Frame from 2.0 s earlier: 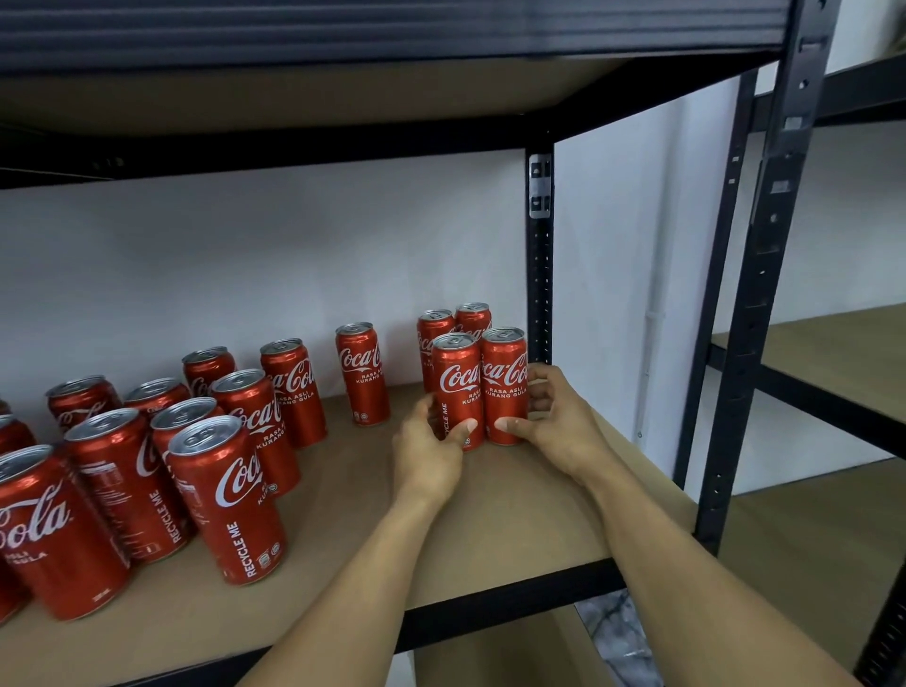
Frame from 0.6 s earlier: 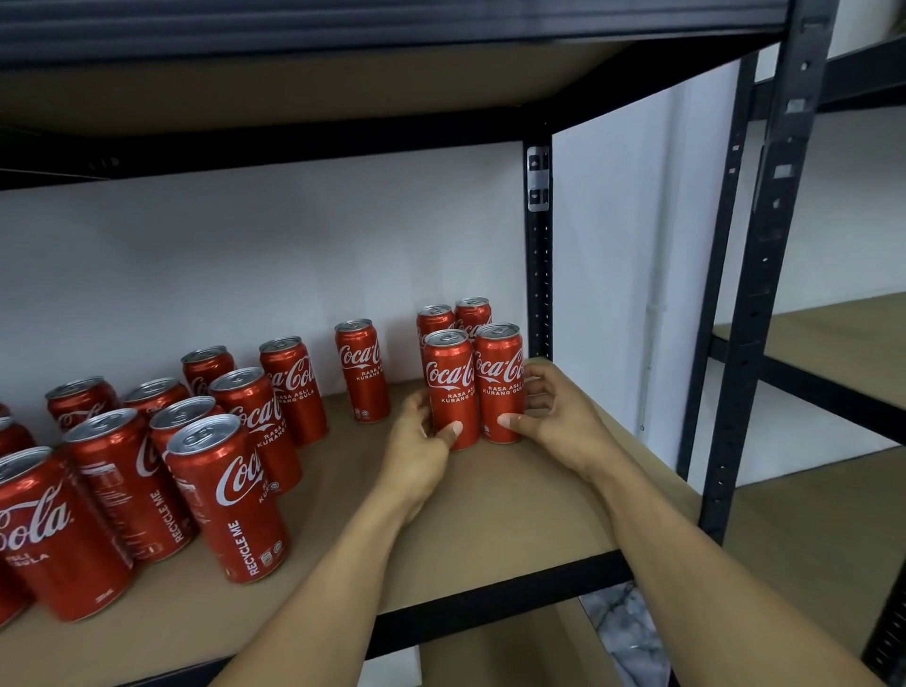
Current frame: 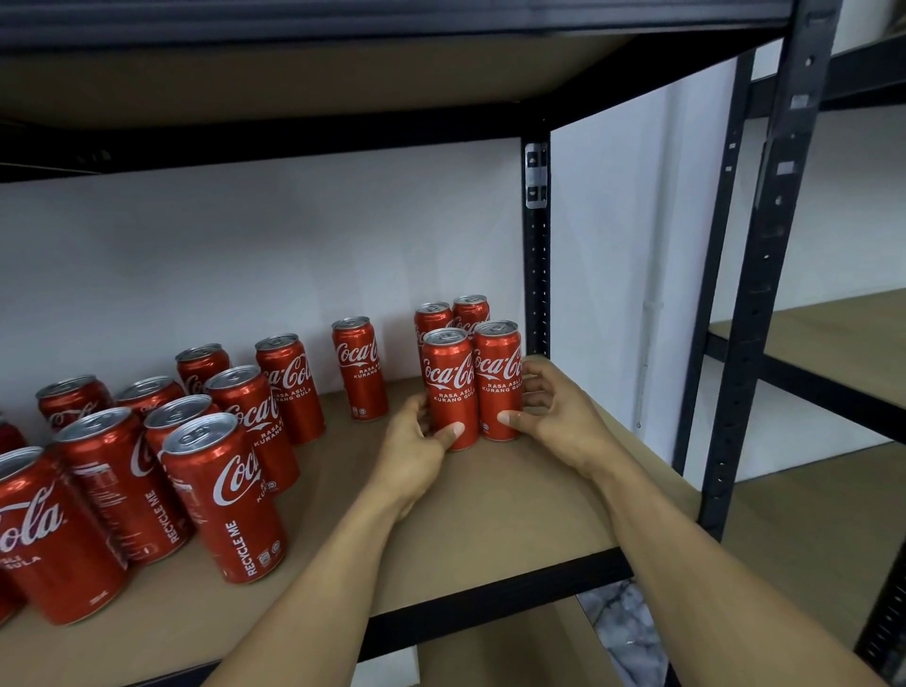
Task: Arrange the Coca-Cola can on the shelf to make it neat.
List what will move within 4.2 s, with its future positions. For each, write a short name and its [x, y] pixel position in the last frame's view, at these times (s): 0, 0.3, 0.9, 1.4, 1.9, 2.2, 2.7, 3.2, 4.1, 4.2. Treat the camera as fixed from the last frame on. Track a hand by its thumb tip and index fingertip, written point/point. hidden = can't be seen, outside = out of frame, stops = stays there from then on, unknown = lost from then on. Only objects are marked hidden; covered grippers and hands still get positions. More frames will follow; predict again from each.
left hand: [462, 426]/[438, 391] [461, 427]/[438, 391] [404, 300]/[406, 273] [435, 311]/[436, 299] [428, 310]/[438, 302] [429, 307]/[437, 300] [390, 288]/[395, 270] [471, 429]/[438, 381] [464, 428]/[434, 386] [464, 428]/[433, 387]

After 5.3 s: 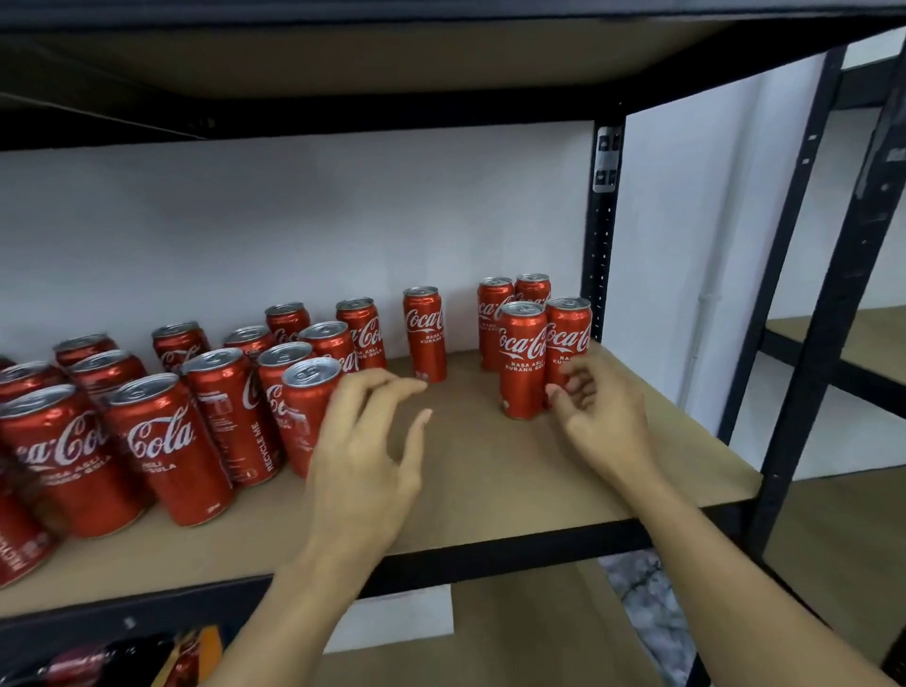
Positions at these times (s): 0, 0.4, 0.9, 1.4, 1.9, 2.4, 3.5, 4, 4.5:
red Coca-Cola can: [310, 408] [320, 430] [321, 424] [374, 412] [375, 410] [397, 360] [412, 336] [409, 330] [403, 330]
red Coca-Cola can: [425, 334] [425, 334] [418, 332] [436, 354] [433, 360] [443, 328] [446, 324] [444, 323] [434, 322]
left hand: [421, 415]/[413, 380] [347, 461]/[300, 421] [341, 468]/[302, 415] [391, 452]/[352, 399] [406, 370]/[397, 322] [401, 330]/[422, 303] [412, 311]/[419, 276] [401, 306]/[420, 274] [402, 299]/[412, 279]
right hand: [553, 388]/[562, 374] [411, 445]/[422, 399] [415, 363]/[439, 329] [421, 396]/[453, 354] [444, 335]/[414, 299] [457, 307]/[429, 283] [451, 296]/[429, 279] [449, 293]/[435, 275] [448, 293]/[423, 281]

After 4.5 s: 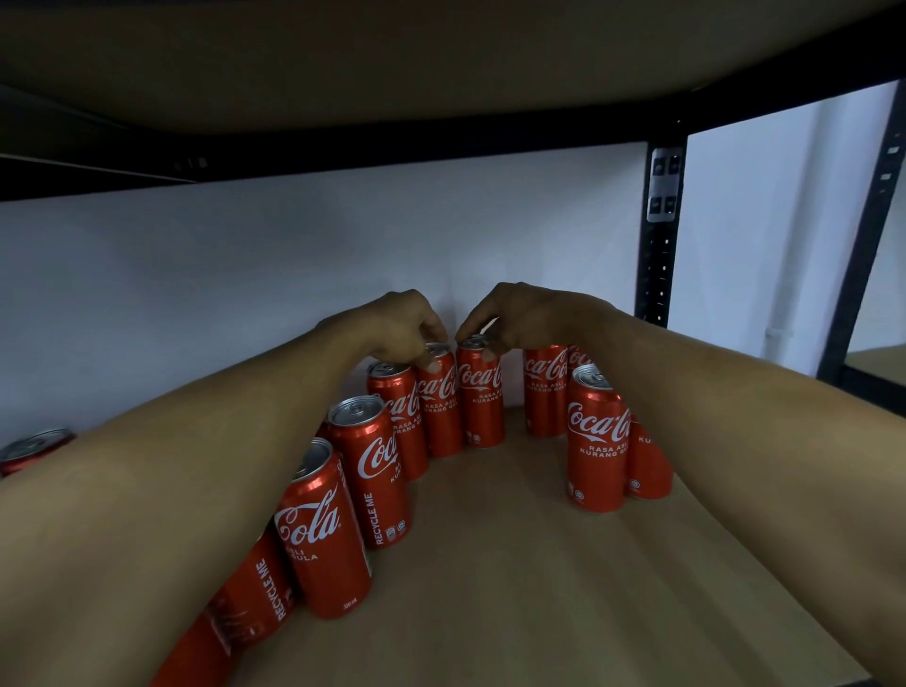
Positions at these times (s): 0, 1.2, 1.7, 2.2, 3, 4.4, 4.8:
red Coca-Cola can: [439, 401] [441, 400] [440, 400] [436, 401] [407, 448] stops
red Coca-Cola can: [480, 392] [484, 392] [484, 393] [477, 394] [478, 424] stops
red Coca-Cola can: [371, 470] [371, 470] [371, 470] [371, 470] [374, 476] [430, 496] [440, 487]
red Coca-Cola can: [399, 416] [399, 416] [399, 416] [399, 416] [395, 421] [505, 498] [530, 477]
left hand: [436, 363]/[444, 335] [436, 362]/[448, 332] [435, 362]/[449, 333] [432, 361]/[444, 336] [381, 404]/[367, 402] [429, 454]/[438, 397] [448, 429]/[453, 393]
right hand: [490, 351]/[458, 338] [489, 349]/[464, 336] [489, 348]/[464, 337] [488, 349]/[460, 338] [409, 394]/[366, 361] [488, 452]/[457, 392] [526, 433]/[484, 385]

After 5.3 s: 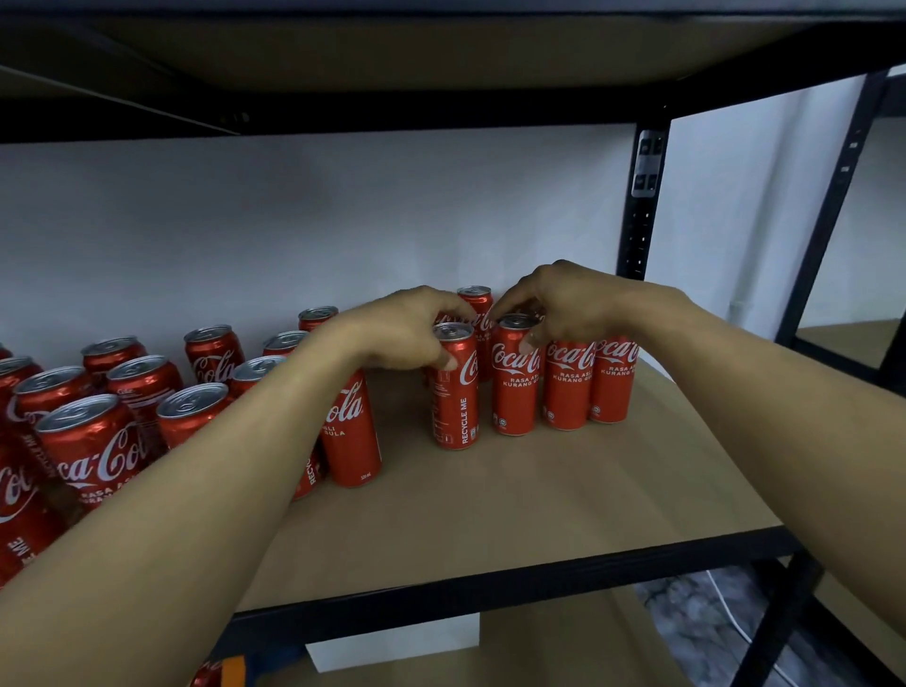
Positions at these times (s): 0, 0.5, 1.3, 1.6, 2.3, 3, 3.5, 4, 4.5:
red Coca-Cola can: [454, 387] [460, 385] [454, 378] [464, 379] [459, 381] [457, 383] [454, 382] [452, 381] [430, 397]
red Coca-Cola can: [515, 375] [516, 371] [515, 371] [518, 372] [505, 373] [504, 372] [500, 373] [501, 375] [486, 389]
left hand: [458, 359]/[476, 310] [497, 341]/[463, 326] [455, 353]/[480, 310] [486, 343]/[472, 319] [463, 350]/[469, 313] [465, 351]/[473, 315] [461, 350]/[469, 313] [457, 352]/[468, 313] [403, 336]/[397, 293]
right hand: [523, 348]/[489, 313] [523, 344]/[489, 312] [527, 342]/[488, 314] [525, 344]/[492, 313] [510, 345]/[480, 313] [511, 335]/[481, 314] [506, 332]/[475, 314] [499, 335]/[477, 312] [497, 326]/[492, 280]

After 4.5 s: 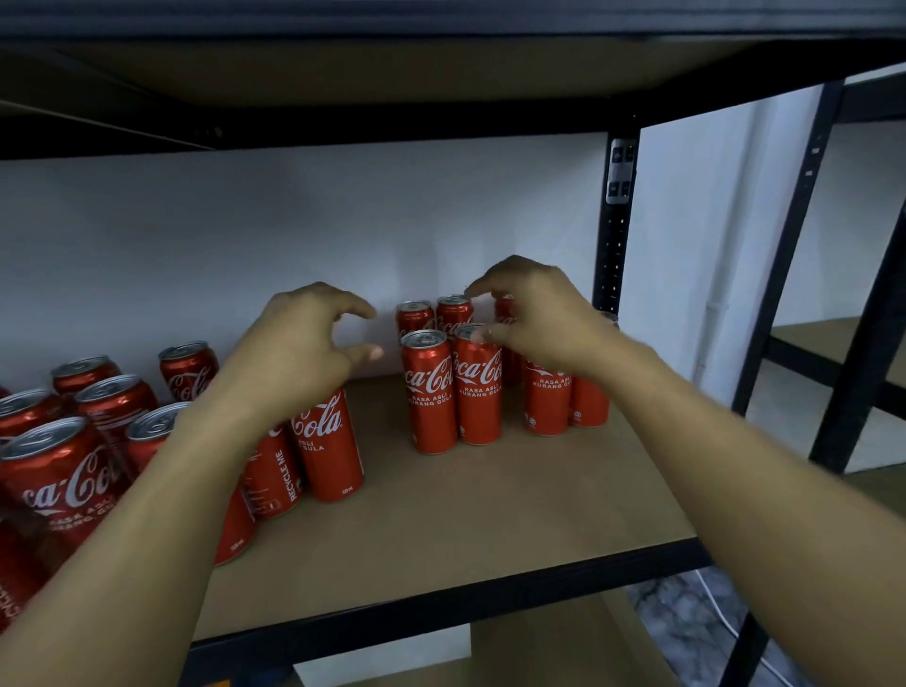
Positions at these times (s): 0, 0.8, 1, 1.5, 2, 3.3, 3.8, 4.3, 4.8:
red Coca-Cola can: [327, 439] [327, 439] [310, 432] [340, 435] [357, 437] [348, 435] [343, 429] stops
red Coca-Cola can: [226, 517] [166, 521] [173, 508] [175, 506] [141, 507] [149, 489] stops
red Coca-Cola can: [272, 472] [272, 472] [272, 472] [272, 472] [272, 472] [232, 447] [207, 437] stops
red Coca-Cola can: [266, 361] [266, 361] [266, 361] [266, 361] [266, 361] [266, 361] [266, 361] [265, 408] [248, 402]
left hand: [380, 348]/[374, 306] [232, 435]/[225, 360] [247, 430]/[239, 360] [246, 429]/[224, 357] [189, 459]/[157, 395] [235, 410]/[229, 366] [261, 335]/[252, 310] [276, 372]/[275, 355] [250, 365]/[261, 339]
right hand: [475, 335]/[470, 289] [361, 508]/[380, 452] [286, 496]/[336, 423] [322, 483]/[355, 409] [339, 487]/[373, 413] [320, 422]/[302, 378] [318, 418]/[298, 361] [323, 418]/[297, 363] [327, 417]/[297, 360]

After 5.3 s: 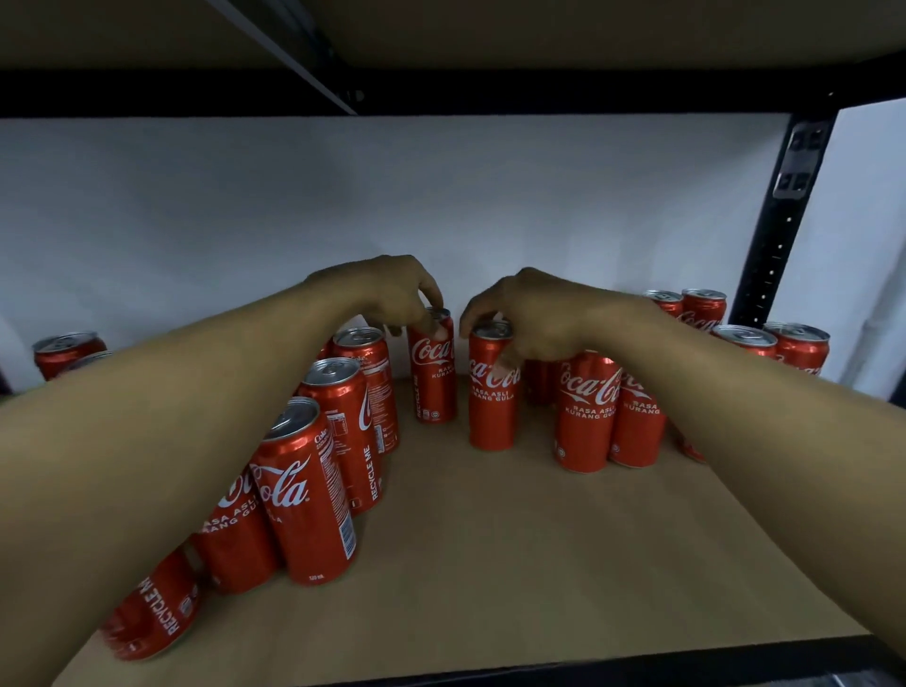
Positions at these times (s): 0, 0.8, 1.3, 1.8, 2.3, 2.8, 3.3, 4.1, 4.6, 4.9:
red Coca-Cola can: [494, 387] [491, 350] [480, 351] [476, 352] stops
left hand: [438, 332]/[440, 302] [432, 340]/[438, 312] [426, 341]/[431, 302] [437, 332]/[435, 309] [430, 330]/[438, 302] [430, 330]/[440, 302] [429, 329]/[439, 301] [428, 325]/[415, 290] [387, 355]/[385, 328] [386, 361]/[397, 327]
right hand: [495, 368]/[457, 328] [490, 321]/[471, 289] [486, 324]/[459, 295] [486, 323]/[456, 296] [475, 319]/[451, 297] [480, 315]/[454, 297] [477, 316]/[453, 299] [464, 321]/[451, 276] [440, 475]/[438, 427] [447, 492]/[451, 448]

